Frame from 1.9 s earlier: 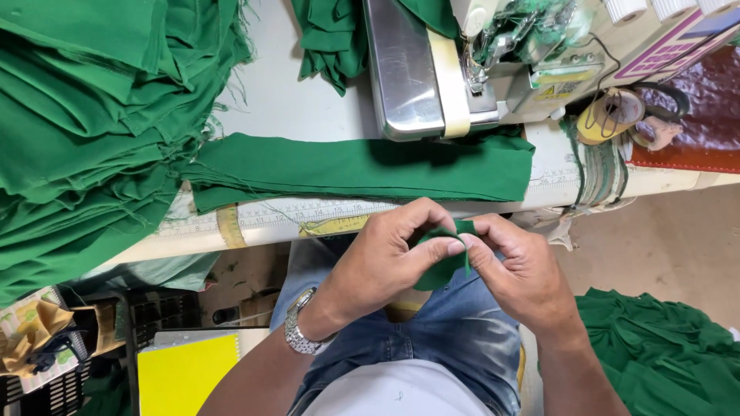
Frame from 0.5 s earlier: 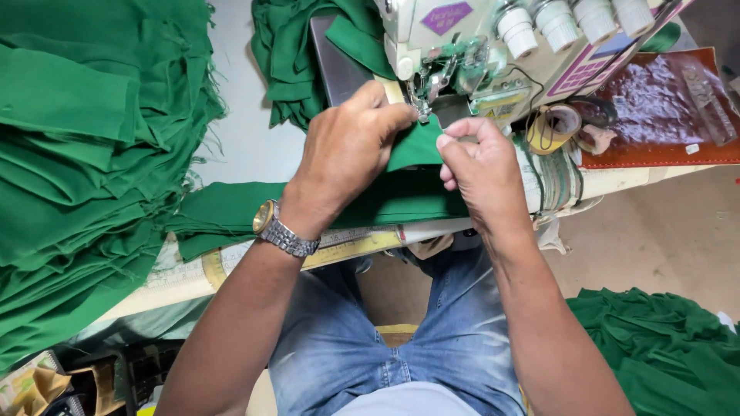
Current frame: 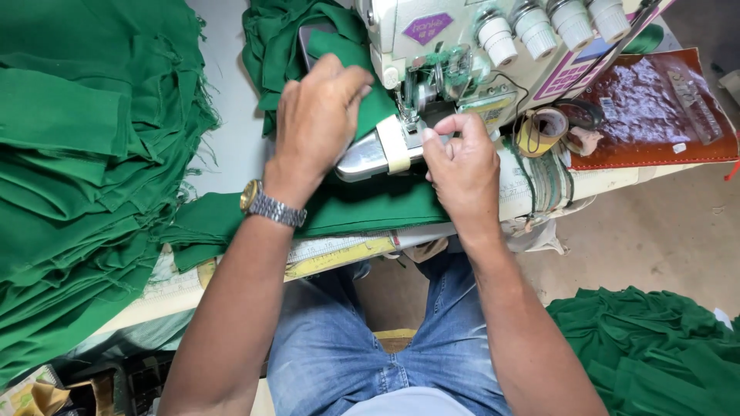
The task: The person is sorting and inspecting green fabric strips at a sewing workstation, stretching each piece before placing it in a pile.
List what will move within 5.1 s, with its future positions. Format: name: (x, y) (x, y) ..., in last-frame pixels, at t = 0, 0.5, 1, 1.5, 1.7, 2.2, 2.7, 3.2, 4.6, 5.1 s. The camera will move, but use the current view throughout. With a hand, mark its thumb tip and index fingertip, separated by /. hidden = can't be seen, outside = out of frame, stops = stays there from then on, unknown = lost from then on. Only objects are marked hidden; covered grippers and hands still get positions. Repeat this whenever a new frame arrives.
green fabric strip: (372, 106) (348, 97) (348, 97) (348, 97) (348, 97) (348, 97) (348, 97) (348, 97) hidden hidden
green fabric strip: (335, 208) (326, 204) (385, 203) (327, 260) (417, 266) (411, 276) (422, 200) (403, 144) (354, 93) (354, 93)
green fabric strip: hidden hidden hidden (320, 211) (320, 211) (320, 211) (320, 211) (320, 211) (404, 200) (500, 298)
left hand: (368, 89)/(366, 88) (463, 194)/(465, 188) (361, 215)/(369, 183) (189, 267)/(165, 244) (399, 248)/(408, 245) (412, 244)/(407, 251) (419, 174)/(425, 173) (396, 112)/(395, 123) (279, 212)/(300, 181) (452, 345)/(449, 250)
right hand: (429, 134)/(439, 137) (513, 183)/(510, 179) (497, 198)/(487, 192) (468, 223)/(471, 214) (425, 240)/(411, 238) (421, 246)/(408, 244) (447, 168)/(442, 170) (431, 139)/(439, 136) unknown

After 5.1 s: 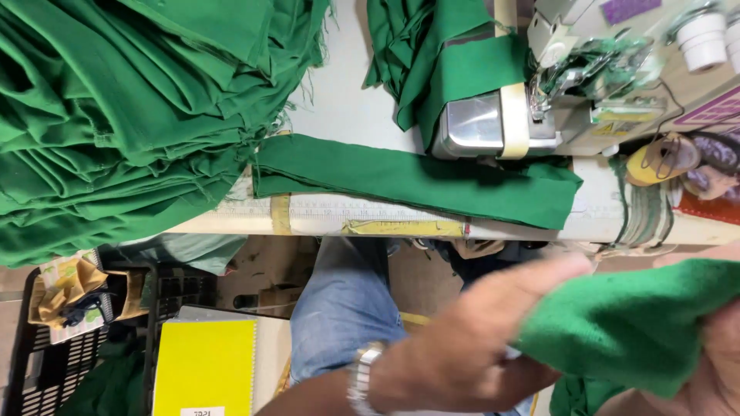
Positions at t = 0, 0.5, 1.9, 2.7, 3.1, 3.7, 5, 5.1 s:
green fabric strip: (619, 324) (466, 302) (478, 269) (508, 135) (490, 64) (476, 66) stops
green fabric strip: (410, 179) (410, 179) (410, 179) (410, 179) (410, 179) (403, 175) (482, 244) (493, 262)
left hand: (549, 354)/(564, 258) (254, 263)/(253, 258) (490, 242)/(489, 210) (518, 99)/(517, 109) (487, 52)/(488, 51) (548, 205)/(552, 207) (459, 235)/(472, 226) (496, 239)/(505, 241)

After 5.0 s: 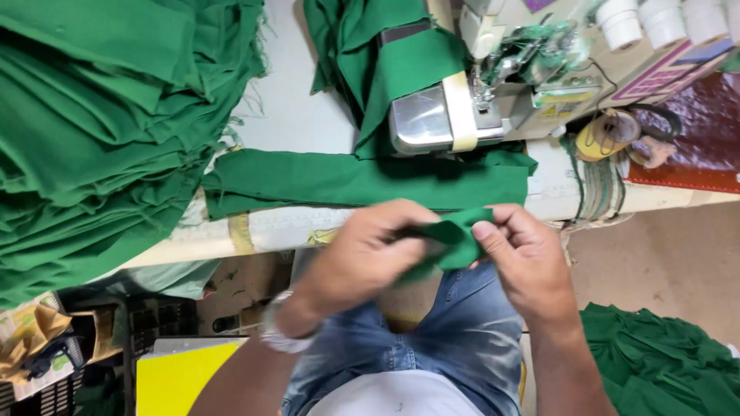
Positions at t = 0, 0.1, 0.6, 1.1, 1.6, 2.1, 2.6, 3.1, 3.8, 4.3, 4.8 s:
green fabric strip: (449, 240) (460, 258) (452, 262) (475, 213) (475, 128) (443, 57) (411, 59) stops
green fabric strip: (364, 180) (364, 180) (364, 180) (364, 180) (364, 180) (364, 180) (381, 180) (437, 176) (462, 242) (448, 248) (481, 180)
left hand: (421, 238)/(432, 227) (457, 237)/(466, 238) (464, 235)/(449, 245) (475, 178)/(480, 167) (472, 92)/(467, 109) (433, 56)/(429, 56) (515, 197)/(512, 198) (299, 186)/(331, 144) (464, 217)/(465, 218) (458, 230)/(451, 227) (483, 157)/(489, 154)
right hand: (482, 225)/(476, 221) (473, 233)/(462, 226) (472, 242)/(459, 228) (504, 180)/(490, 179) (497, 129)/(505, 124) (553, 189)/(556, 184) (587, 203)/(576, 202) (585, 169)/(591, 197) (466, 227)/(454, 217) (471, 230)/(451, 233) (506, 157)/(492, 165)

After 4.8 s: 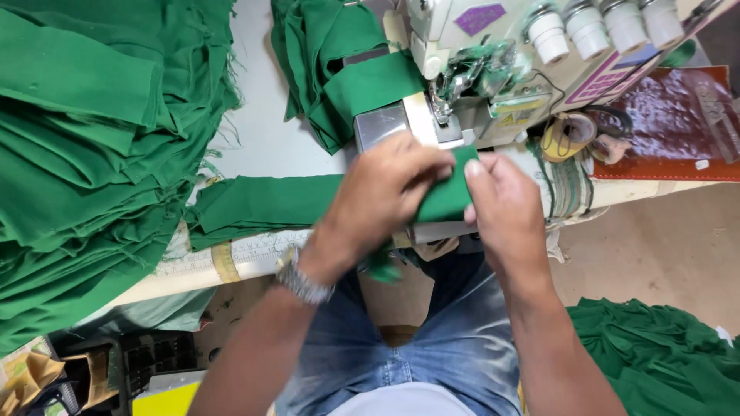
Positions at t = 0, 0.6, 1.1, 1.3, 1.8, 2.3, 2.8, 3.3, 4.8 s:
green fabric strip: (439, 196) (425, 124) (378, 78) stops
green fabric strip: (306, 201) (306, 201) (306, 201) (339, 193) (346, 193) (324, 228) (433, 263) (427, 275) (442, 135)
left hand: (444, 173)/(450, 170) (418, 100)/(415, 108) (458, 177)/(459, 175) (474, 189)/(477, 189) (411, 207)/(424, 173) (192, 215)/(178, 211) (437, 256)/(438, 249) (437, 248)/(441, 248) (435, 106)/(430, 121)
right hand: (469, 170)/(458, 179) (454, 132)/(462, 137) (545, 197)/(544, 197) (537, 185)/(534, 184) (505, 178)/(497, 196) (492, 210)/(497, 220) (449, 236)/(438, 236) (448, 246)/(435, 245) (464, 134)/(470, 130)

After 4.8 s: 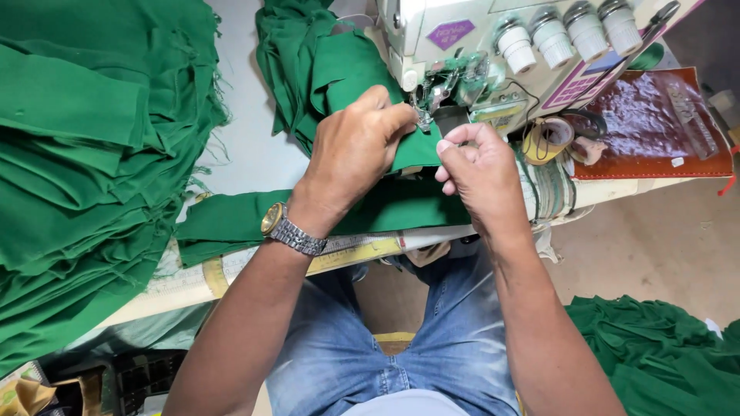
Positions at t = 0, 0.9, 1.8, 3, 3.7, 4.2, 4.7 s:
green fabric strip: (414, 148) (350, 94) (350, 94) (350, 94) (350, 94) hidden hidden
green fabric strip: (370, 207) (327, 210) (382, 214) (415, 274) (409, 151) (371, 91) (355, 97)
green fabric strip: hidden hidden hidden (350, 210) (350, 210) (350, 210) (319, 203)
left hand: (409, 119)/(406, 133) (465, 206)/(466, 201) (166, 245)/(170, 211) (415, 251)/(406, 226) (405, 124)/(402, 135) (368, 106)/(362, 111) (460, 198)/(456, 200)
right hand: (441, 144)/(447, 139) (512, 195)/(509, 193) (587, 195)/(593, 191) (429, 251)/(417, 258) (433, 145)/(440, 142) (511, 197)/(510, 196) (533, 197)/(520, 199)

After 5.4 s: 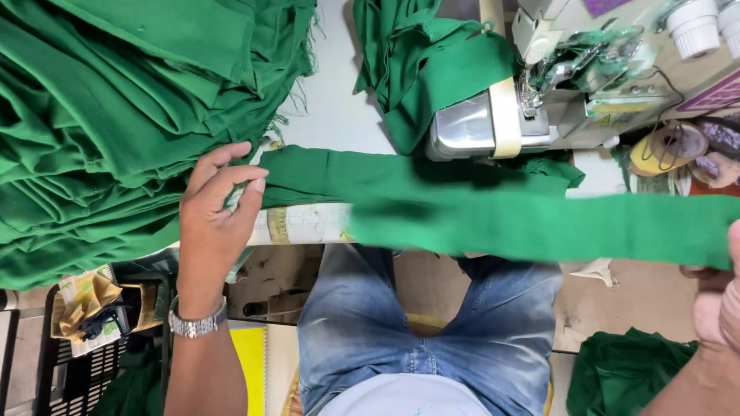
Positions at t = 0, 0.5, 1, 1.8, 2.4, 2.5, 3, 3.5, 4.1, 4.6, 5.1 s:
green fabric strip: (538, 228) (647, 335) (443, 255) (473, 264) (489, 228) (511, 183) (515, 130) (494, 60) (466, 63) stops
green fabric strip: (405, 174) (405, 174) (405, 174) (405, 174) (405, 174) (405, 174) (405, 174) (405, 174) (428, 172) (509, 171) (490, 232)
left hand: (255, 190)/(269, 174) (506, 337)/(549, 297) (252, 245)/(238, 229) (487, 236)/(473, 243) (496, 196)/(503, 180) (516, 148)/(526, 146) (519, 97)/(515, 110) (485, 74)/(479, 79) (552, 194)/(552, 196) (304, 181)/(331, 139) (453, 220)/(486, 209)
right hand: (729, 228)/(729, 206) outside/(710, 257) (656, 255)/(670, 245) (495, 244)/(483, 237) (525, 200)/(510, 204) (546, 155)/(537, 156) (546, 131)/(554, 126) (618, 198)/(619, 194) (621, 206)/(601, 206) (695, 175)/(697, 199) (521, 220)/(509, 216)

